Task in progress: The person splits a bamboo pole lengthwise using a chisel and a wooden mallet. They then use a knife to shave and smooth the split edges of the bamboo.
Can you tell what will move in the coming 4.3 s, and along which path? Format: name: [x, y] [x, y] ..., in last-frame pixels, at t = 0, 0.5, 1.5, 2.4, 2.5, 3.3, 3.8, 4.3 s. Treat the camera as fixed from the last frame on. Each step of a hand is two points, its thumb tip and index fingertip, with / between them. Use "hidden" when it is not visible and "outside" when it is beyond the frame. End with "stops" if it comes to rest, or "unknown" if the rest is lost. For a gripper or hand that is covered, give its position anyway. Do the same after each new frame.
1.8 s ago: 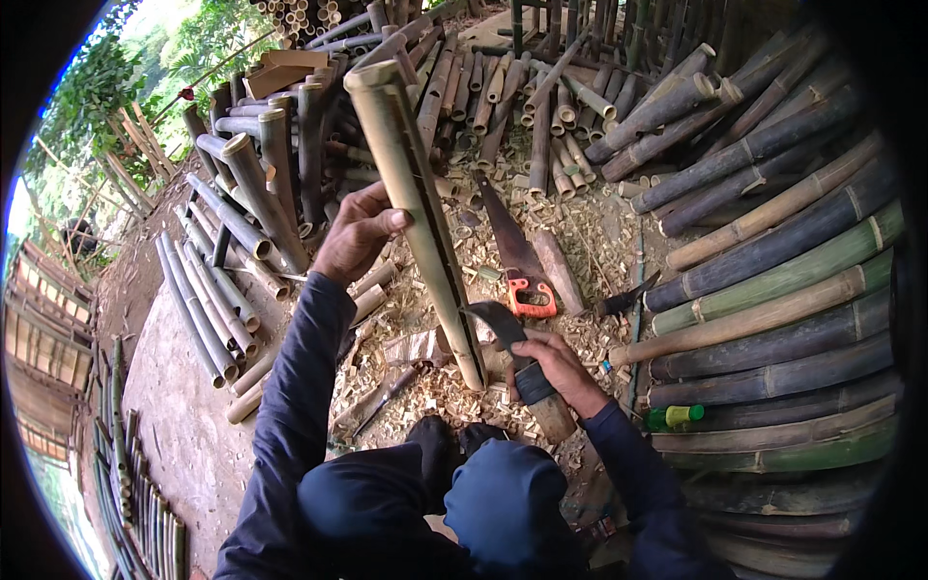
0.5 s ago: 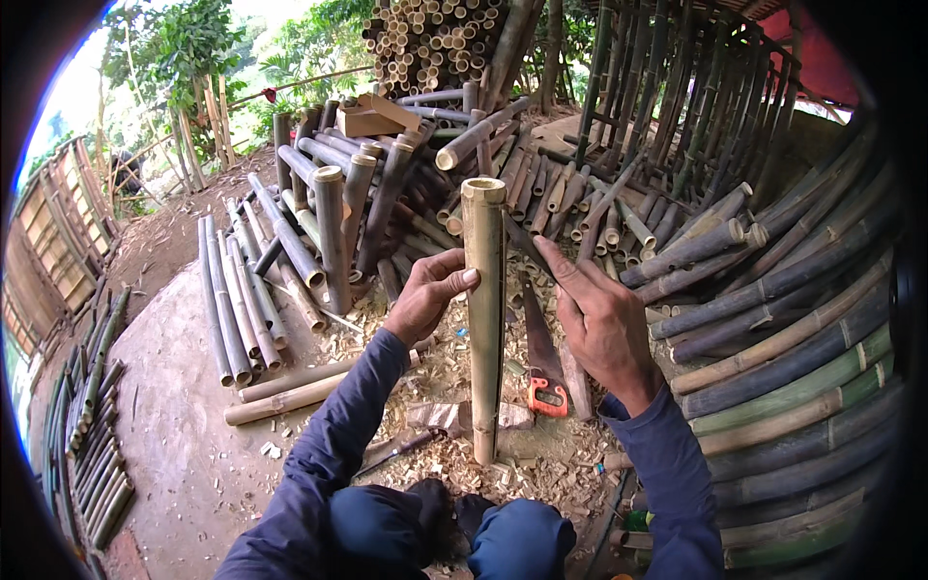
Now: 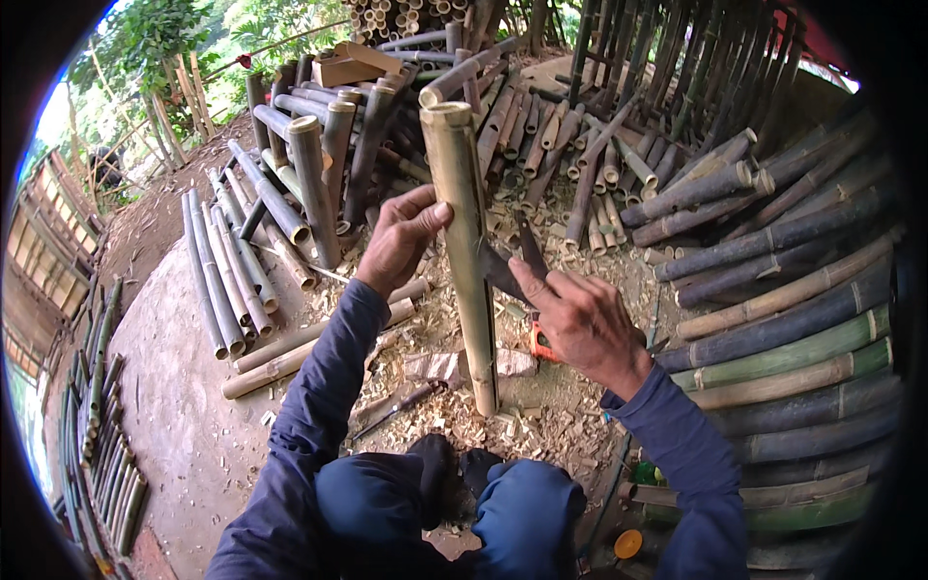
greenish slotted bamboo tube: [467, 261] [419, 263] [405, 271] [745, 365] [749, 401] [729, 447] [731, 416] [721, 418]
curved knife with black wrapped handle: [510, 278] [493, 391] [551, 448] stops
left hand: [447, 208]/[461, 194] [371, 189]/[389, 183] [414, 225]/[411, 187] [664, 383]/[669, 253] [619, 345]/[613, 267] [505, 408]/[509, 389] [491, 419]/[493, 402] [481, 439]/[481, 435]
right hand: [548, 301]/[518, 261] [514, 405]/[499, 378] [467, 404]/[491, 375] [653, 392]/[680, 385] [674, 414]/[696, 413] [712, 437]/[728, 450] [710, 409]/[728, 428] [628, 413]/[626, 403]

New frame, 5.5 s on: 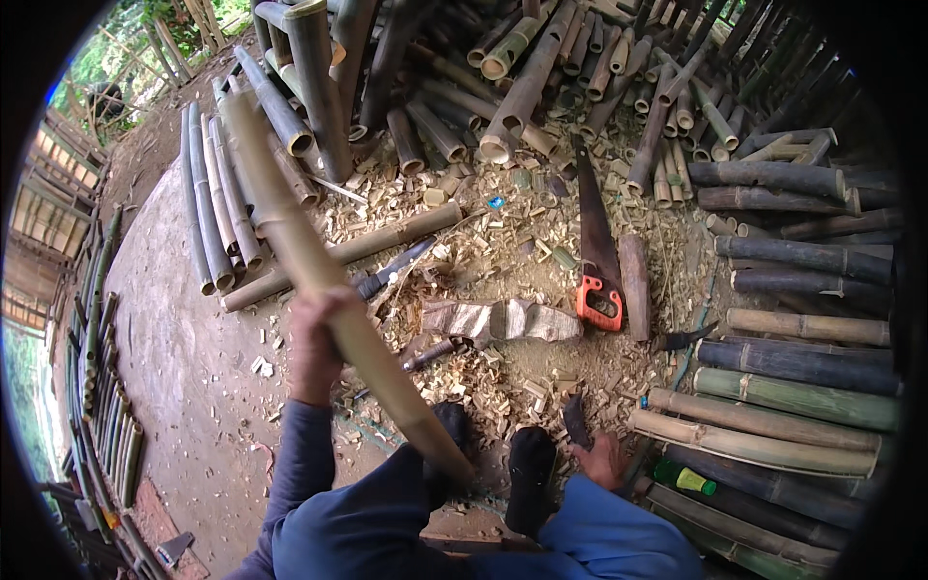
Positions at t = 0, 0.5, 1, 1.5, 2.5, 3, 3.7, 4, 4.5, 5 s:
pale tan bamboo tube: [331, 297] [504, 363] stops
metal chisel with wooden handle: [423, 358] [423, 358] [423, 358] [394, 380] [523, 220] [528, 249] [504, 251] [505, 256] [513, 258] [515, 253]
thick wooden club mallet: [635, 287] [635, 287] [635, 287] [635, 287] [676, 271] [666, 263] [760, 161] [524, 182] [512, 181] [536, 107]
left hand: [329, 298]/[339, 280] [518, 376]/[513, 358] [514, 367]/[498, 363] [461, 357]/[442, 345] [545, 210]/[548, 213] [572, 247]/[573, 253] [531, 235]/[521, 250] [531, 233]/[525, 247] [542, 231]/[535, 244] [543, 230]/[531, 250]
right hand: [578, 448]/[595, 437] [575, 447]/[583, 440] [576, 439]/[583, 437] [615, 368]/[623, 365] [690, 304]/[659, 297] [665, 323]/[647, 298] [740, 228]/[728, 191] [585, 248]/[575, 199] [567, 222]/[565, 169] [589, 186]/[597, 128]

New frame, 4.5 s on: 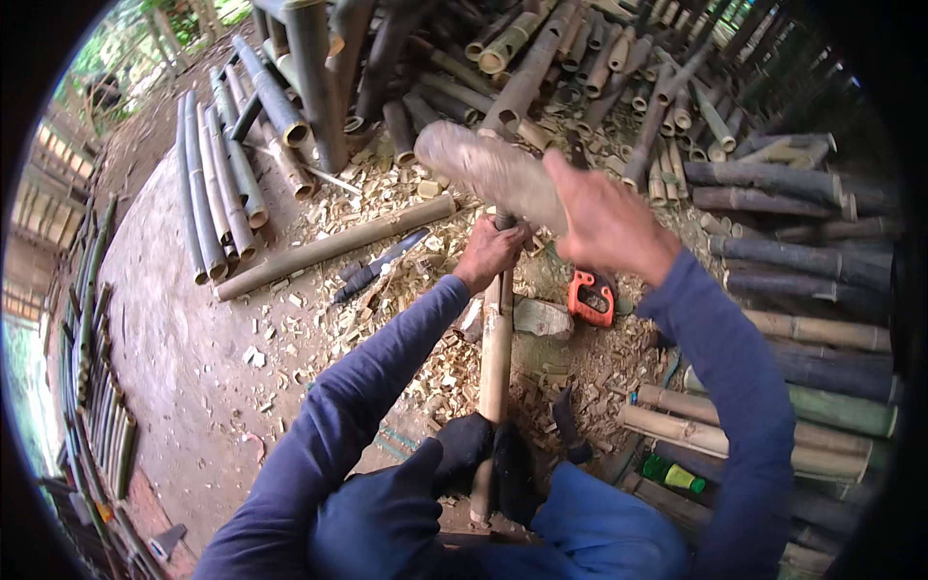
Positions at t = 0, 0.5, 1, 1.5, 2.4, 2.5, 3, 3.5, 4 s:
metal chisel with wooden handle: [503, 254] [504, 249] [507, 248] [500, 249] [493, 259] [494, 257] [566, 243] [560, 269] [560, 272]
thick wooden club mallet: [505, 177] [531, 104] [629, 94] [701, 82] [531, 193] [557, 187] [697, 289] [684, 291] [681, 294]
left hand: [534, 228]/[526, 241] [535, 226]/[522, 247] [536, 226]/[526, 245] [526, 229]/[519, 246] [498, 248]/[500, 252] [501, 248]/[501, 252] [600, 246]/[597, 253] [594, 285]/[584, 280] [593, 281]/[582, 280]
right hand: [558, 219]/[557, 166] [582, 184]/[592, 126] [609, 168]/[617, 139] [649, 85]/[664, 51] [604, 239]/[595, 204] [622, 262]/[616, 208] [679, 330]/[675, 314] [667, 334]/[662, 319] [666, 336]/[659, 322]

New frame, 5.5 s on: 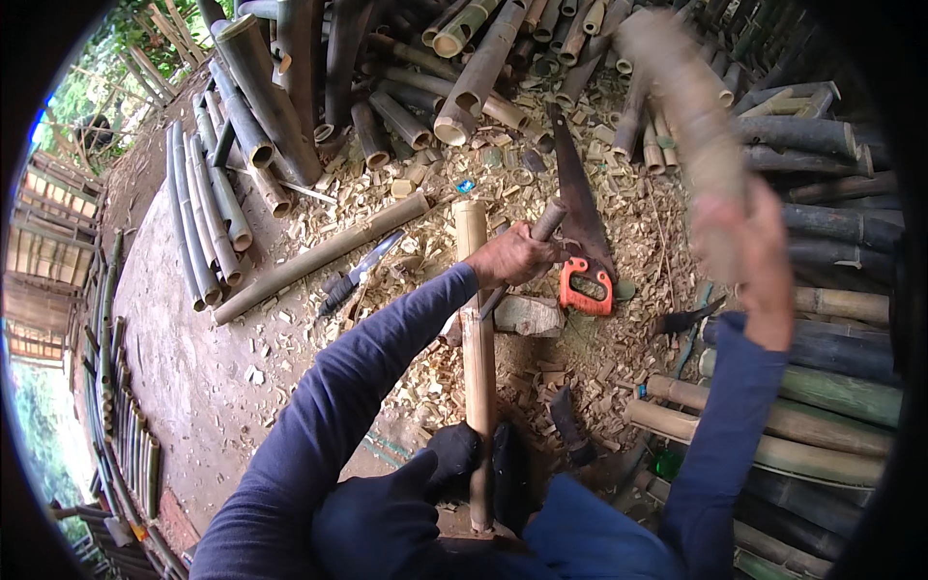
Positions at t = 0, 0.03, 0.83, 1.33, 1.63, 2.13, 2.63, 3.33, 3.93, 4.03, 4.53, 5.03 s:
pale tan bamboo tube: [478, 360] [478, 360] [478, 360] [478, 360] [486, 363] [476, 365] [465, 353] [475, 328] [462, 335] [467, 331] [437, 335] [437, 335]
metal chisel with wooden handle: [525, 255] [527, 255] [542, 251] [363, 326] [353, 340] stops
thick wooden club mallet: [699, 138] [739, 128] [646, 212] [592, 278] stops
thin bamboo strip: hidden hidden hidden hidden hidden [473, 300] [469, 312] [474, 285] [480, 271] [472, 263] [462, 196] [227, 192]
left hand: [535, 271]/[562, 262] [536, 271]/[562, 263] [574, 263]/[560, 255] [362, 301]/[360, 303] [426, 294]/[415, 282] [494, 290]/[489, 297] [498, 373]/[488, 372] [491, 334]/[485, 335] [500, 367]/[502, 369] [498, 360]/[501, 385] [511, 359]/[518, 378] [282, 237]/[302, 246]
right hand: [705, 198]/[702, 170] [740, 182]/[730, 161] [651, 259]/[652, 242] [560, 249]/[576, 252] [479, 236]/[494, 228] [471, 228]/[478, 234] [478, 221]/[481, 239] [477, 308]/[480, 312] [485, 314]/[498, 327] [484, 311]/[500, 325] [484, 281]/[492, 302] [525, 315]/[516, 282]

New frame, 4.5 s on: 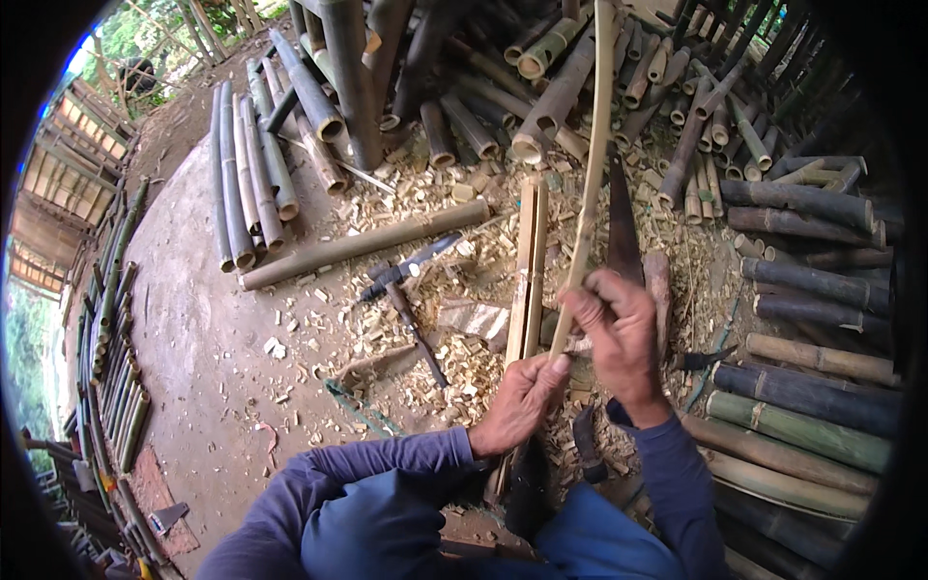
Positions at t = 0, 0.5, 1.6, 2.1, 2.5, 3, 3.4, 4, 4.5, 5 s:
pale tan bamboo tube: [522, 331] [522, 331] [523, 363] [518, 372] stops
metal chisel with wooden handle: [415, 332] [415, 332] [391, 297] [411, 272] [431, 276] [472, 279] [503, 284] [532, 266] [543, 265] [543, 251]
thick wooden club mallet: [658, 297] [658, 297] [658, 297] [653, 297] [660, 300] [668, 275] [634, 205] [543, 116] [573, 148] [605, 99]
thin bamboo strip: [589, 210] [327, 151] [267, 123] stops
left hand: [567, 367]/[565, 387] [346, 212]/[363, 226] [385, 273]/[381, 274] [400, 249]/[401, 246] [400, 246]/[416, 245] [496, 249]/[506, 261] [535, 263]/[536, 278] [555, 255]/[553, 266] [566, 254]/[559, 266] [573, 233]/[562, 248]
right hand: [572, 289]/[570, 310] [598, 326]/[588, 297] [511, 413]/[528, 408] [650, 308]/[671, 305] [660, 318]/[687, 310] [709, 315]/[685, 291] [650, 322]/[707, 188] [586, 219]/[598, 103] [600, 226]/[602, 112] [618, 179]/[636, 129]

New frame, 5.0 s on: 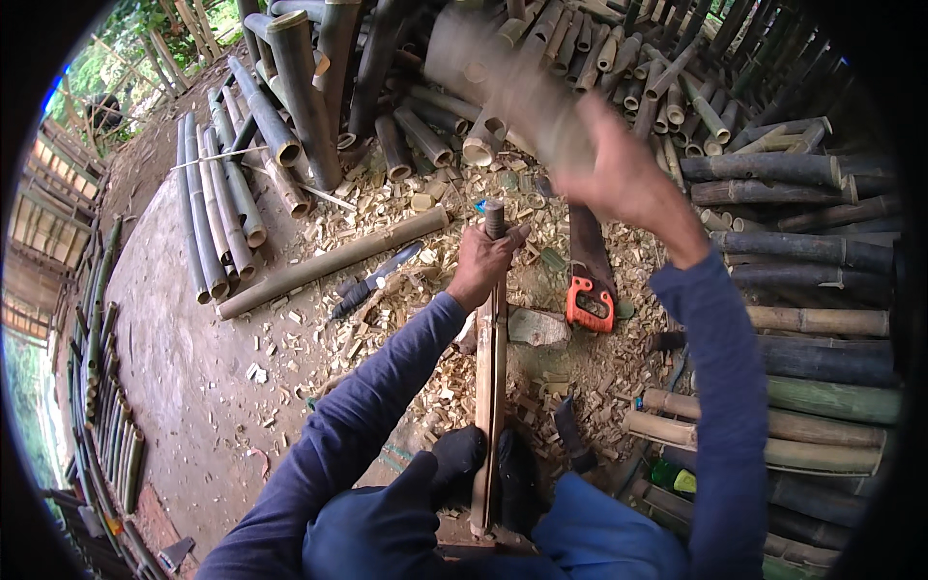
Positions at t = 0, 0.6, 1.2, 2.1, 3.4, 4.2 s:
metal chisel with wooden handle: [494, 249] [498, 251] [495, 254] [522, 261] [517, 279] [525, 278]
thick wooden club mallet: [519, 94] [531, 178] [545, 105] [650, 215] [580, 225] [734, 145]
left hand: [527, 229]/[519, 244] [529, 229]/[517, 246] [528, 230]/[516, 249] [565, 278]/[554, 259] [571, 277]/[562, 279] [574, 281]/[548, 288]
right hand: [557, 170]/[572, 118] [583, 217]/[572, 163] [595, 174]/[594, 115] [645, 296]/[663, 253] [616, 289]/[625, 244] [670, 216]/[676, 190]

